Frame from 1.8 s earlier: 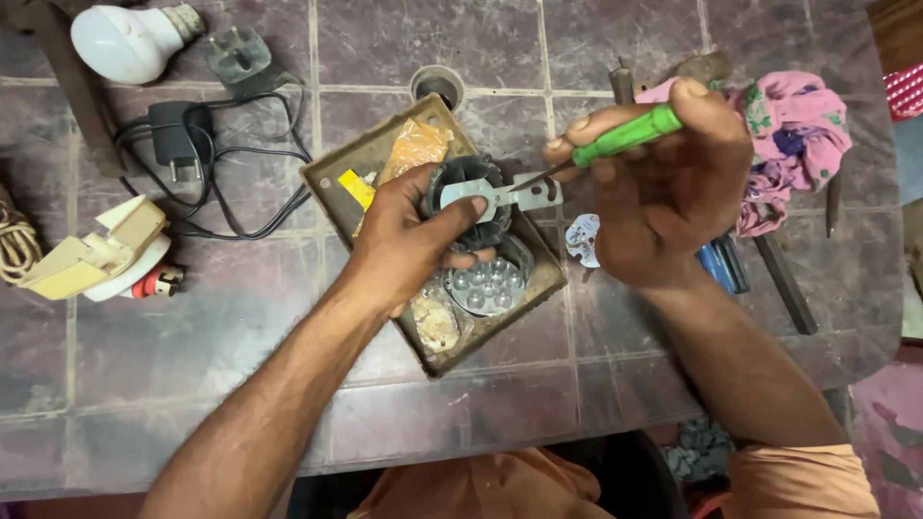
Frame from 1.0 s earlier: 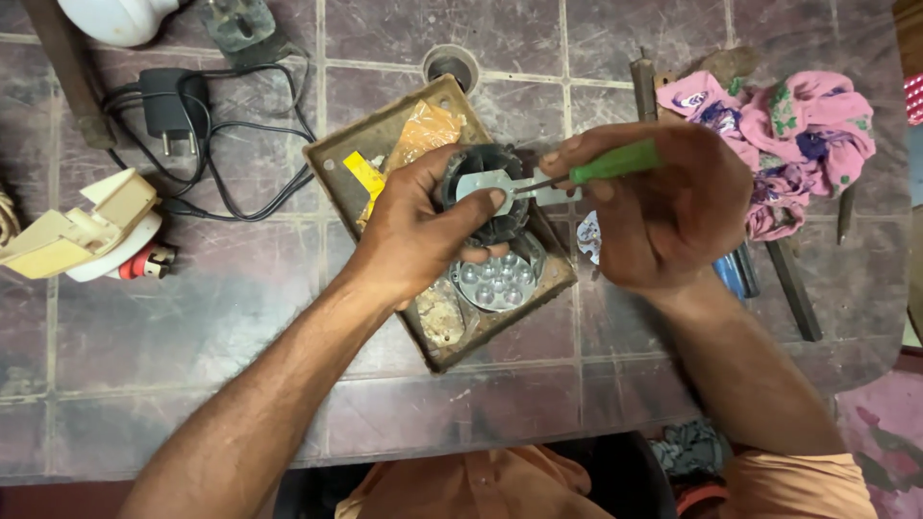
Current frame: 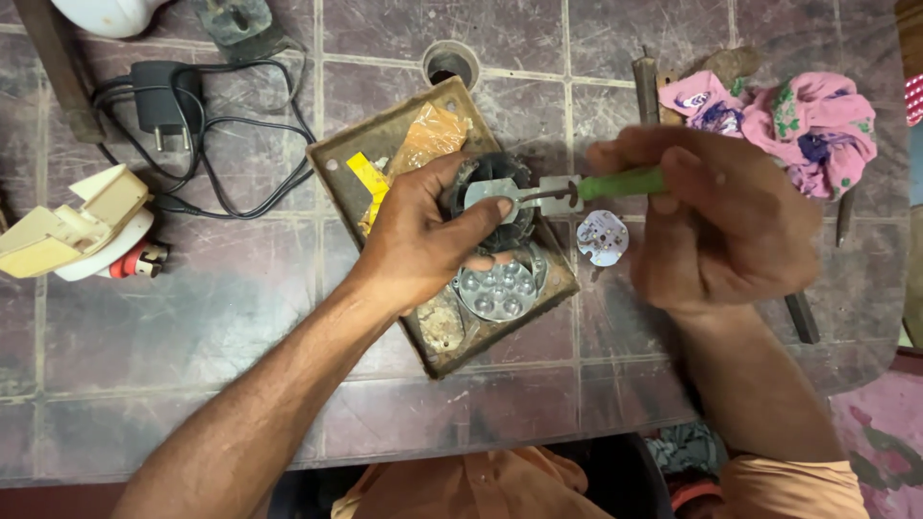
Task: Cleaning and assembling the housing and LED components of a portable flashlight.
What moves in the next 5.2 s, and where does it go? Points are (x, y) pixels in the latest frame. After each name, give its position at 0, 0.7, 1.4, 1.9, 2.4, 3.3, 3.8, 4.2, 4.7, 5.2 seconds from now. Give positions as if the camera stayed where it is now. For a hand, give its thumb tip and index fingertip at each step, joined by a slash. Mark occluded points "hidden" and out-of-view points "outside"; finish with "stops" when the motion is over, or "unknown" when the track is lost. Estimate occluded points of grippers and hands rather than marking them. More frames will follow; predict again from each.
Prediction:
green-handled screwdriver: (600, 187) (604, 204) (600, 193) (608, 171) (610, 189) (612, 201) (626, 189) (606, 195) (725, 200) (534, 276)
black round housing with metal bracket: (492, 202) (492, 201) (492, 201) (486, 190) (486, 185) (490, 191) (486, 189) (490, 191) (435, 138) (442, 130)
left hand: (505, 206)/(511, 176) (505, 205)/(510, 176) (505, 209)/(512, 181) (501, 200)/(509, 176) (499, 190)/(509, 169) (502, 193)/(511, 174) (500, 193)/(510, 173) (502, 196)/(514, 176) (451, 140)/(459, 98) (442, 155)/(431, 81)
right hand: (674, 187)/(675, 148) (632, 191)/(681, 182) (650, 188)/(656, 166) (655, 162)/(645, 138) (582, 193)/(640, 155) (633, 201)/(639, 155) (592, 191)/(646, 164) (629, 183)/(636, 156) (781, 179)/(739, 162) (518, 335)/(514, 270)

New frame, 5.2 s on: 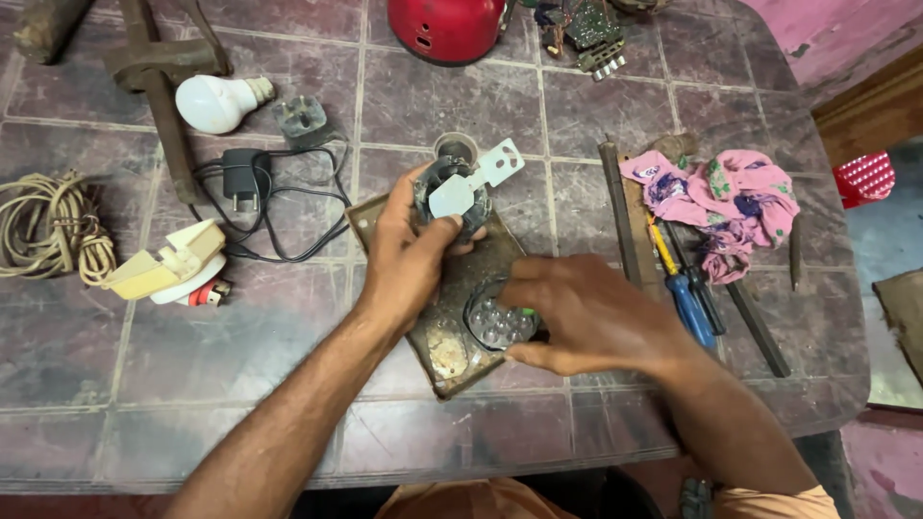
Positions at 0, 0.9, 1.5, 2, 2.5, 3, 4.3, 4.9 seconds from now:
green-handled screwdriver: (528, 310) (530, 313) (542, 273) (618, 199) (584, 238) (592, 241) (530, 214) (557, 206)
black round housing with metal bracket: (453, 199) (457, 202) (490, 218) (480, 194) (479, 192) (476, 202) (480, 218) (484, 218)
round multi-lens LED reflector with black rim: (500, 316) (506, 304) (515, 306) (547, 224) (499, 305) stops
round white LED circuit board: (581, 279) (581, 279) (581, 279) (581, 279) (581, 279) (584, 283) (486, 210) (499, 209)
left hand: (453, 216)/(445, 166) (457, 219)/(450, 164) (470, 231)/(472, 170) (487, 222)/(458, 159) (478, 218)/(444, 161) (472, 228)/(451, 175) (473, 241)/(470, 178) (487, 240)/(470, 182)
right hand: (517, 360)/(511, 307) (523, 328)/(533, 322) (519, 314)/(503, 271) (559, 230)/(562, 207) (545, 290)/(545, 250) (588, 296)/(590, 258) (491, 229)/(498, 194) (518, 210)/(526, 203)

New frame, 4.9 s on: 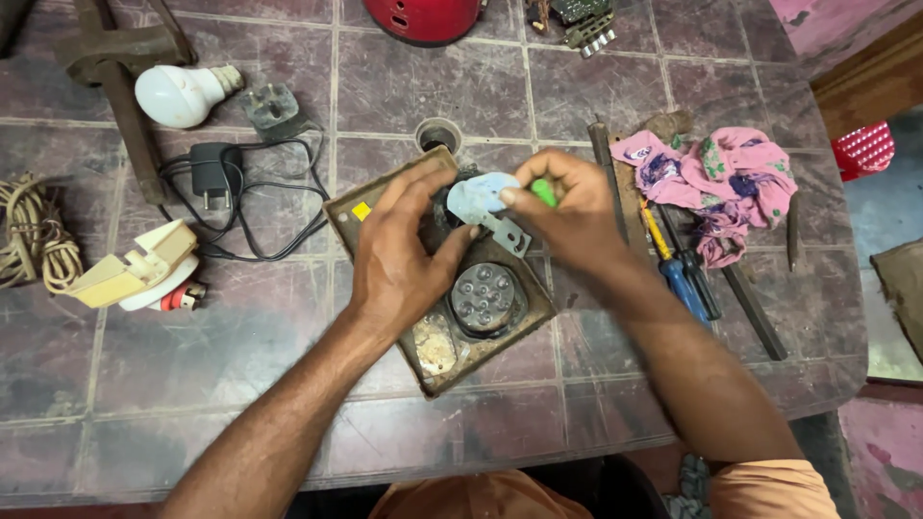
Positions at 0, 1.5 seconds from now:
left hand: (470, 231)/(450, 171) (480, 252)/(446, 167)
right hand: (502, 197)/(510, 191) (489, 201)/(487, 179)

